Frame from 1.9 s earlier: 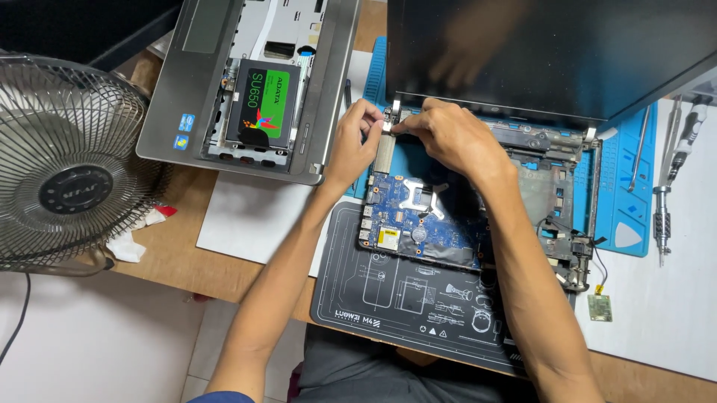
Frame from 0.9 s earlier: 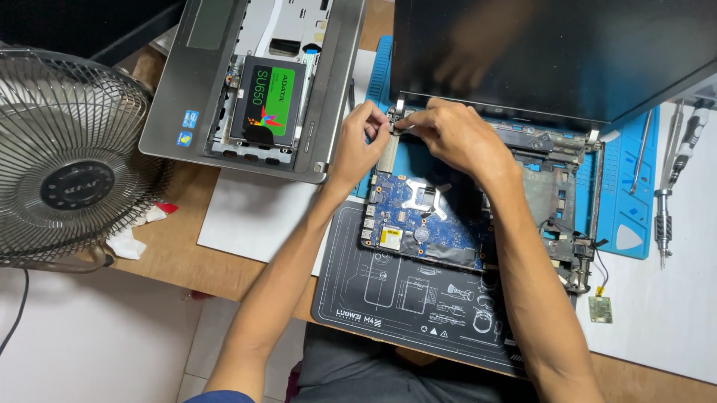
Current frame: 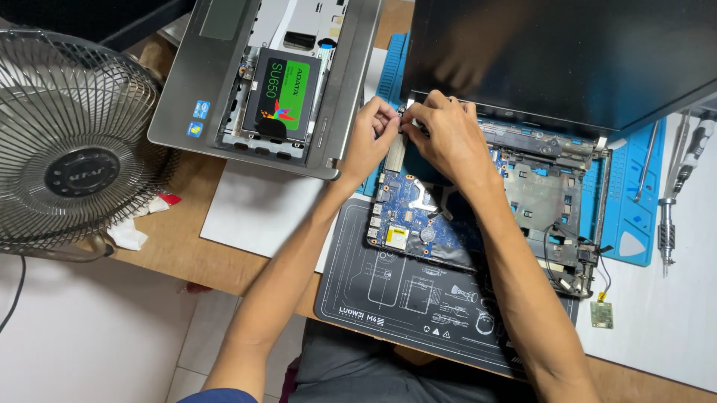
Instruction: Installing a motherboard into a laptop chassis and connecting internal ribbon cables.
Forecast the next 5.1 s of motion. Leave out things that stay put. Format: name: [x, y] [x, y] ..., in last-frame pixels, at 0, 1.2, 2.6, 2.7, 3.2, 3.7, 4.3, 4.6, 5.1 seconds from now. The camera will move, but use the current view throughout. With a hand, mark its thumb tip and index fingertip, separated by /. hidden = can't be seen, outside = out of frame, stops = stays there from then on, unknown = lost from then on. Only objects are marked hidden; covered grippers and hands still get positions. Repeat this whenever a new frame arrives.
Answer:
thin black laptop cable with connector: [402, 120] [401, 119] [403, 123] [404, 124] [415, 131] [419, 133] stops
left hand: [396, 116]/[397, 117] [395, 114]/[396, 112] [397, 124]/[402, 116] [397, 124]/[403, 116] [399, 123]/[405, 120] [398, 130]/[406, 131] [402, 141]/[413, 143] [398, 135]/[418, 131] [395, 129]/[417, 125]
right hand: [410, 131]/[409, 126] [403, 133]/[405, 124] [412, 144]/[405, 141] [414, 144]/[407, 141] [430, 136]/[425, 130] [438, 138]/[431, 136] [445, 133]/[439, 127] [445, 135]/[439, 130] [438, 134]/[437, 128]

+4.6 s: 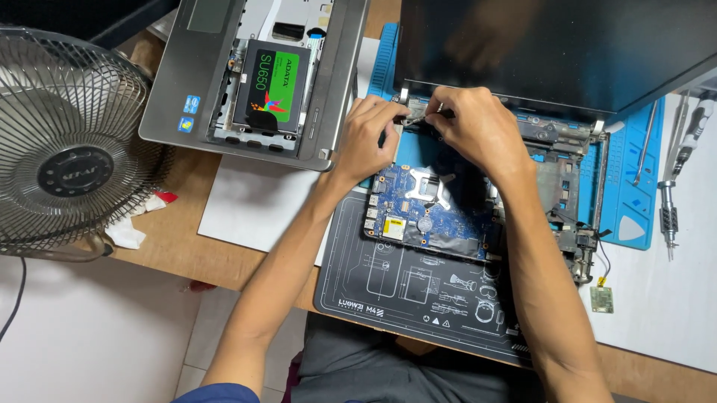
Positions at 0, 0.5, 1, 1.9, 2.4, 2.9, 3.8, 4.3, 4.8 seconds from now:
thin black laptop cable with connector: [414, 120] [414, 120] [414, 121] [414, 122] [415, 121] [416, 122] [421, 124] [438, 125] [437, 125]
right hand: [437, 123]/[431, 118] [431, 122]/[429, 115] [431, 118]/[429, 112] [432, 123]/[432, 121] [432, 121]/[430, 119] [433, 122]/[431, 123] [437, 128]/[435, 123] [472, 127]/[463, 129] [457, 130]/[457, 127]

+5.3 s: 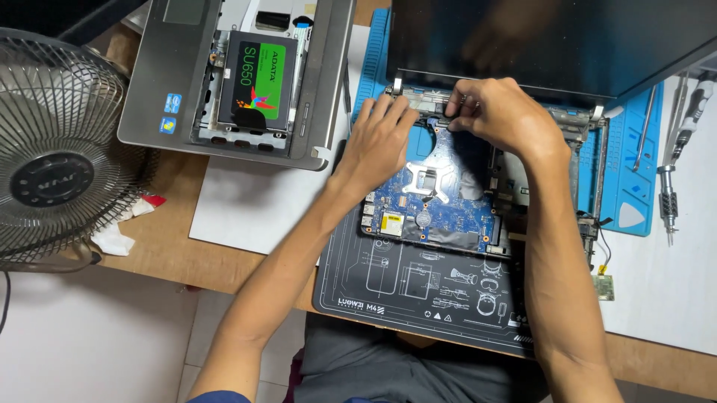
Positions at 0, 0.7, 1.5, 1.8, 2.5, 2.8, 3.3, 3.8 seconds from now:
left hand: [396, 129]/[413, 118] [411, 140]/[439, 118] [411, 135]/[443, 119] [412, 134]/[442, 120] stops
right hand: [461, 125]/[453, 119] [470, 120]/[457, 122] [468, 151]/[464, 136] [465, 152]/[460, 133] [465, 133]/[455, 126] [461, 132]/[454, 127] [462, 127]/[456, 128] [468, 123]/[460, 127]

